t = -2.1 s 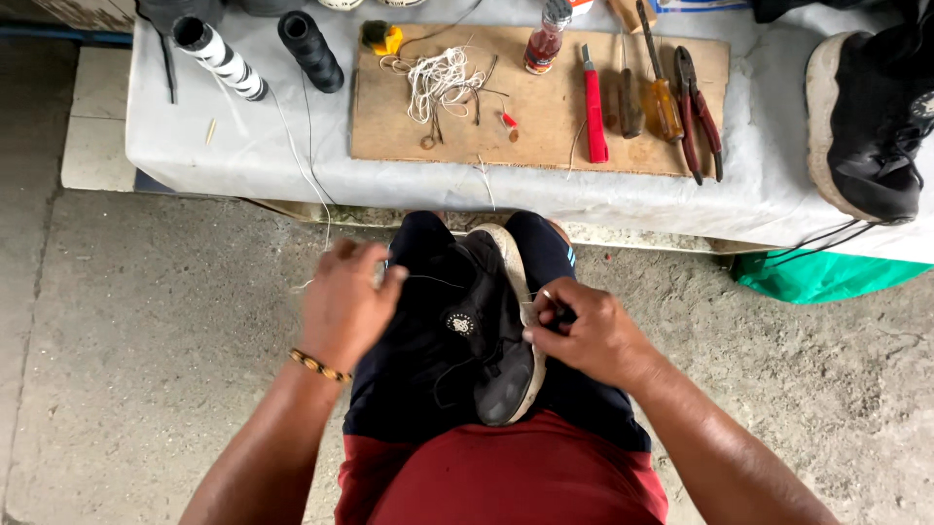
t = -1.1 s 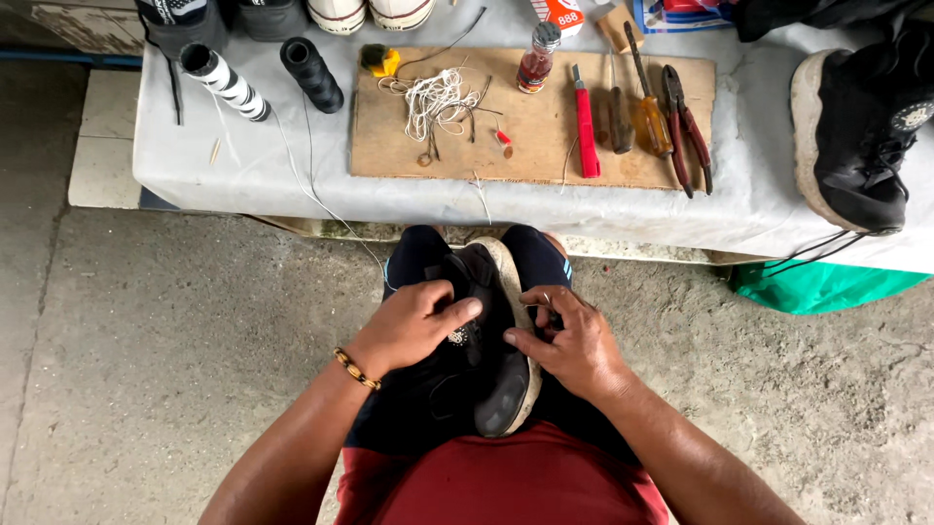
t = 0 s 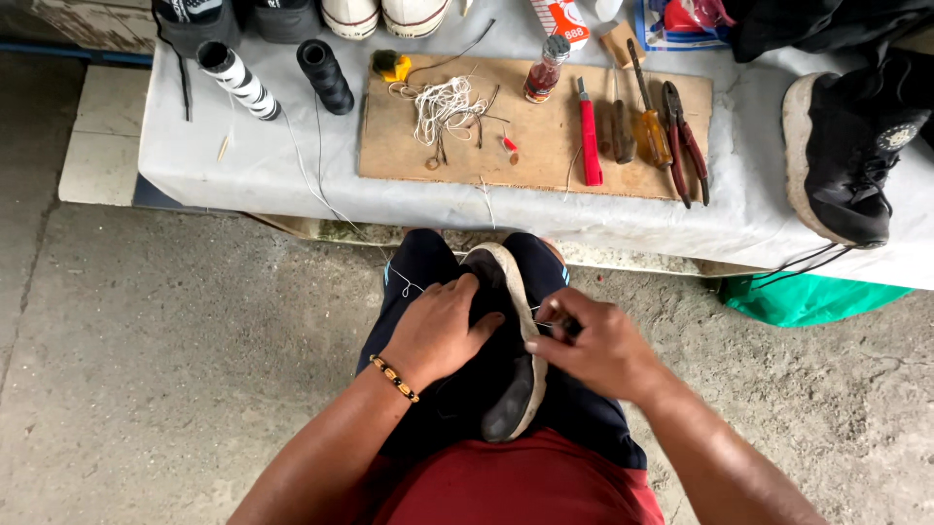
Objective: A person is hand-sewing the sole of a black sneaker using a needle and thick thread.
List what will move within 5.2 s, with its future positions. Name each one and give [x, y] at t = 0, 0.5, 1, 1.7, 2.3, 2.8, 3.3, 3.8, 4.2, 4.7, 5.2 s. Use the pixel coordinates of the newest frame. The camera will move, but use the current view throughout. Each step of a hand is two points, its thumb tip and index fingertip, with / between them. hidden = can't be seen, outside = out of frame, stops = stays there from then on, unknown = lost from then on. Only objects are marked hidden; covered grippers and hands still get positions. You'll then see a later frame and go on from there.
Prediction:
sewing awl with dark handle: [565, 328] [569, 312] [548, 301] [640, 304] [629, 297] [558, 311] [624, 302] [557, 317] [547, 320] [587, 318] [554, 325]
thick white sewing thread: [540, 312] [544, 306] [533, 294] [557, 308] [547, 296] [535, 304] [548, 306] [540, 305] [445, 291] [454, 300] [537, 317]
left hand: [499, 320]/[475, 300] [496, 313]/[471, 309] [492, 316]/[467, 313] [472, 289]/[456, 296] [452, 297]/[436, 300] [451, 295]/[436, 299] [448, 294]/[433, 299] [450, 293]/[437, 298] [424, 281]/[405, 286] [418, 282]/[402, 305] [461, 303]/[460, 304]
right hand: [532, 346]/[544, 321] [553, 303]/[552, 296] [534, 300]/[535, 297] [622, 308]/[616, 321] [582, 292]/[597, 238] [549, 318]/[542, 298] [610, 307]/[608, 304] [532, 321]/[525, 283] [516, 329]/[524, 290] [553, 322]/[558, 339] [519, 330]/[548, 318]

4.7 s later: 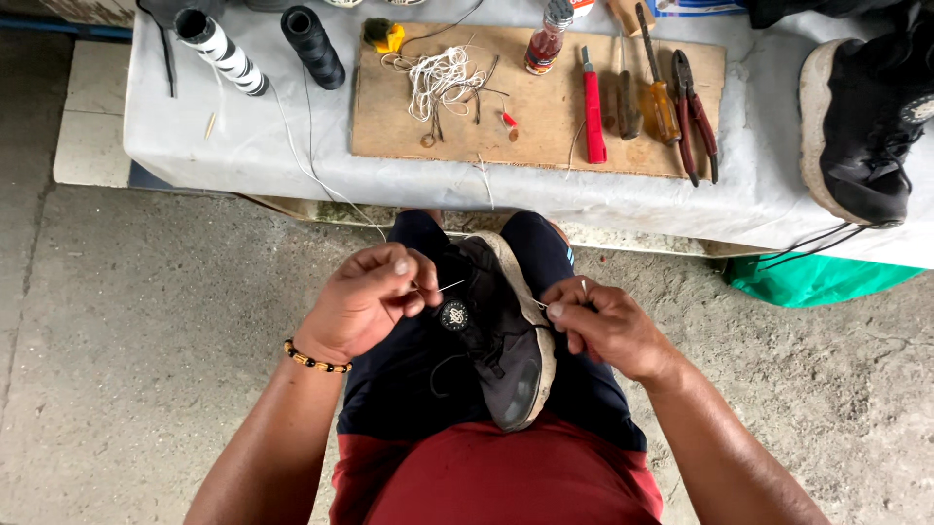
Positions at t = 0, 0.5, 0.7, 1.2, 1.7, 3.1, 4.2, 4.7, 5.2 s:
black sneaker with white sole: [502, 330] [504, 332] [503, 328] [497, 327] [497, 328] [488, 313] [489, 311] stops
sewing awl with dark handle: [587, 303] [553, 310] [556, 307] [555, 305] [555, 307] [557, 331] [539, 319] [530, 311] [522, 308]
thick white sewing thread: [450, 286] [535, 302] [536, 299] [529, 299] [525, 302] [552, 298] [542, 299] [419, 257] [421, 251]
left hand: [412, 268]/[396, 291] [458, 288]/[458, 289] [455, 288]/[448, 274] [421, 276]/[399, 294] [408, 270]/[386, 285] [467, 329]/[475, 314] [479, 336]/[492, 312] [497, 337]/[507, 314] [501, 331]/[510, 311]
right hand: [551, 307]/[557, 325] [517, 315]/[547, 303] [514, 316]/[552, 311] [515, 313]/[549, 310] [521, 314]/[544, 310] [560, 338]/[538, 319] [545, 313]/[523, 305] [535, 317]/[530, 313] [531, 310]/[521, 303]

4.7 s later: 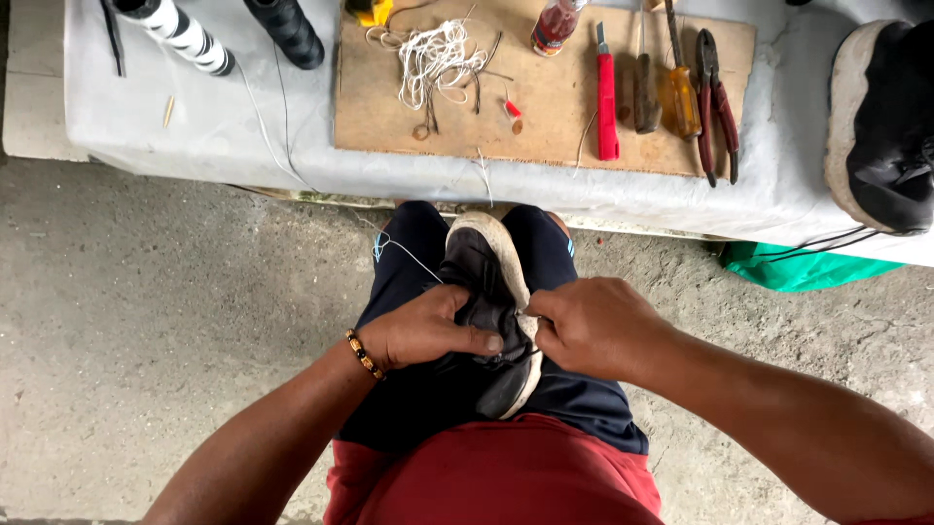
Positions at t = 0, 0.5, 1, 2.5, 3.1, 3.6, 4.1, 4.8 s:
black sneaker with white sole: [490, 314] [492, 308] [489, 309] [508, 327] [510, 339] stops
sewing awl with dark handle: [533, 316] [524, 313] hidden [551, 295] [554, 305] [549, 312] [547, 315] [548, 322]
thick white sewing thread: [413, 258] [415, 250] [414, 249] [387, 229] [387, 245] [357, 248] [451, 308] [378, 270]
left hand: [498, 347]/[508, 318] [502, 340]/[510, 313] [503, 340]/[513, 310] [448, 279]/[431, 266] [455, 288]/[441, 260] [439, 287]/[435, 291] [429, 293]/[438, 294] [473, 316]/[499, 305]
right hand: [538, 324]/[532, 318] [533, 317]/[523, 306] [519, 312]/[514, 310] [540, 308]/[546, 297] [547, 312]/[540, 303] [544, 314]/[537, 299] [543, 316]/[537, 307] [537, 330]/[544, 318]

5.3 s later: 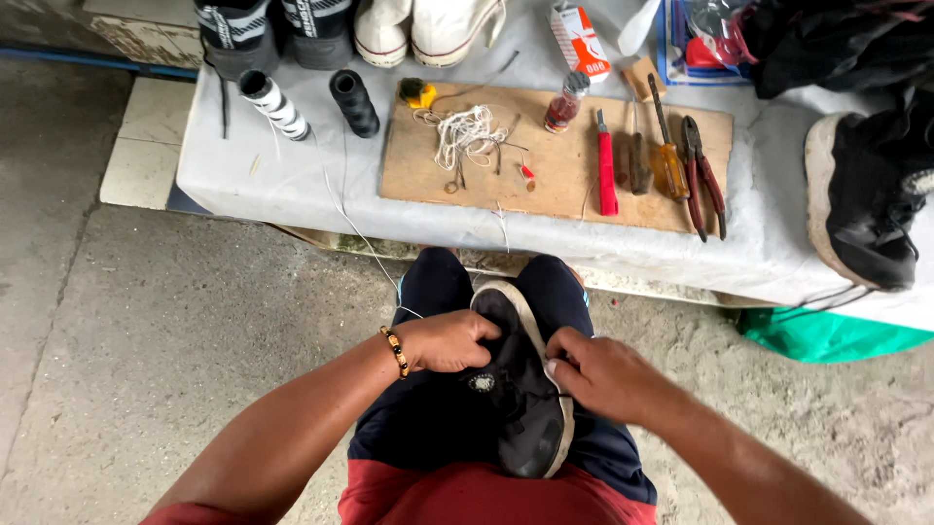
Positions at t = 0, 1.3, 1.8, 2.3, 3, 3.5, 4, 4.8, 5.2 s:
black sneaker with white sole: [522, 378] [522, 375] [518, 374] [521, 373] [521, 373] [530, 398] [530, 398] [520, 373] [522, 373]
sewing awl with dark handle: [558, 359] [615, 347] [570, 357] [586, 347] [587, 351] [689, 380] [602, 367] [623, 350] [590, 342]
thick white sewing thread: [406, 308] [565, 342] [454, 302] [561, 344] [560, 349] [623, 347] [447, 313] [563, 325] [563, 346]
left hand: [484, 357]/[505, 356] [504, 349]/[491, 354] [395, 279]/[382, 286] [467, 316]/[464, 304] [478, 325]/[473, 307] [570, 350]/[562, 359] [593, 300]/[602, 296] [445, 315]/[443, 313] [456, 313]/[445, 327]
right hand: [549, 370]/[551, 361] [589, 355]/[596, 352] [544, 363]/[559, 346] [576, 349]/[567, 333] [581, 355]/[575, 340] [697, 397]/[658, 363] [584, 363]/[584, 354] [620, 340]/[606, 283] [578, 354]/[571, 366]

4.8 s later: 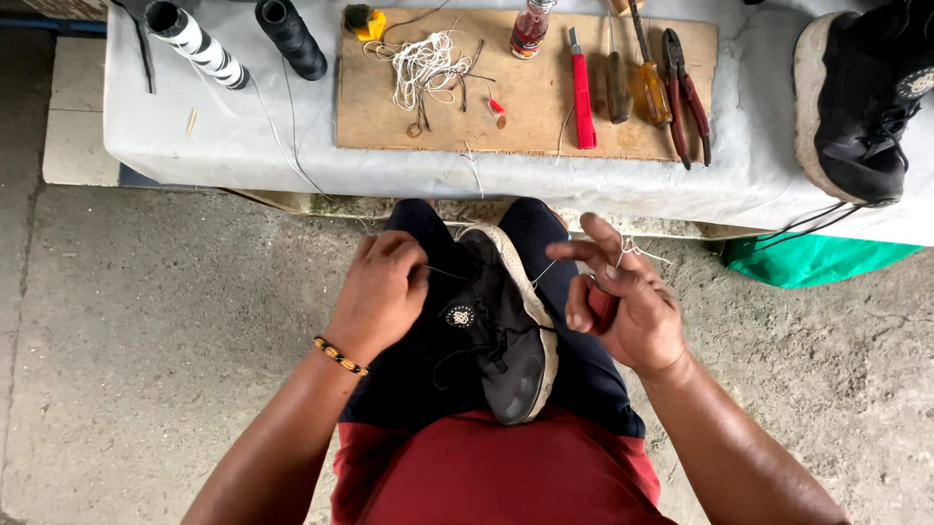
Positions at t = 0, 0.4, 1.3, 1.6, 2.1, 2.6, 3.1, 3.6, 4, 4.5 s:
black sneaker with white sole: [505, 324] [505, 324] [512, 324] [509, 324] [508, 324] [510, 326] [496, 305] [503, 311] stops
sewing awl with dark handle: [606, 292] [573, 286] [564, 306] [560, 310] [561, 308] [579, 337] [618, 318] [603, 351] [571, 320] [557, 316]
thick white sewing thread: [544, 271] [544, 293] [564, 288] [561, 291] [560, 287] [578, 314] [557, 294] [560, 302] [555, 295] [551, 295]
left hand: [422, 272]/[420, 269] [429, 267]/[419, 283] [467, 293]/[463, 281] [451, 290]/[422, 287] [431, 279]/[410, 296] [505, 292]/[474, 314] [495, 331]/[501, 305] [506, 325]/[523, 311] [504, 319]/[516, 305] [501, 325]/[512, 312]
right hand: [602, 281]/[586, 223] [561, 300]/[555, 312] [528, 313]/[560, 306] [528, 316]/[558, 312] [529, 315]/[551, 310] [540, 352]/[545, 315] [597, 323]/[586, 303] [600, 364]/[583, 314] [563, 316]/[544, 293] [555, 315]/[534, 296]

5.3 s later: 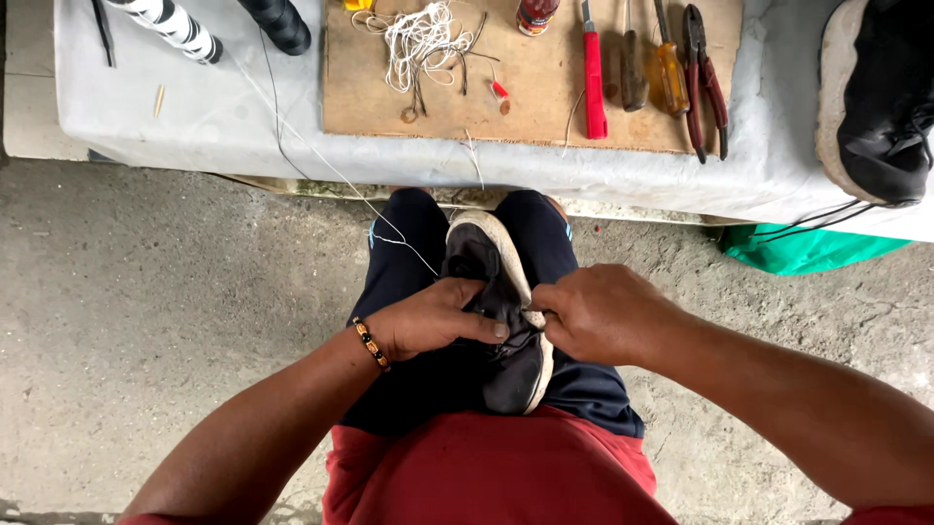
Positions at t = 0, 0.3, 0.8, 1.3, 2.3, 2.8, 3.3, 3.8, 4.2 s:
black sneaker with white sole: [499, 311] [499, 307] [492, 306] [495, 308] [510, 325] stops
thick white sewing thread: [412, 249] [416, 242] [414, 239] [417, 238] [298, 163] [357, 215] [391, 251] [385, 249] [374, 243]
left hand: [512, 335]/[511, 321] [517, 331]/[513, 321] [517, 329]/[510, 323] [517, 329]/[518, 319] [428, 278]/[433, 258] [463, 259]/[462, 259] [484, 297]/[502, 291] [468, 301]/[477, 306] [468, 303]/[471, 314]
right hand: [549, 307]/[527, 303] [543, 318]/[529, 308] [539, 325]/[532, 308] [526, 324]/[518, 303] [550, 316]/[545, 298] [552, 310]/[546, 293] [547, 310]/[545, 292] [550, 313]/[538, 294] [546, 306]/[529, 284]

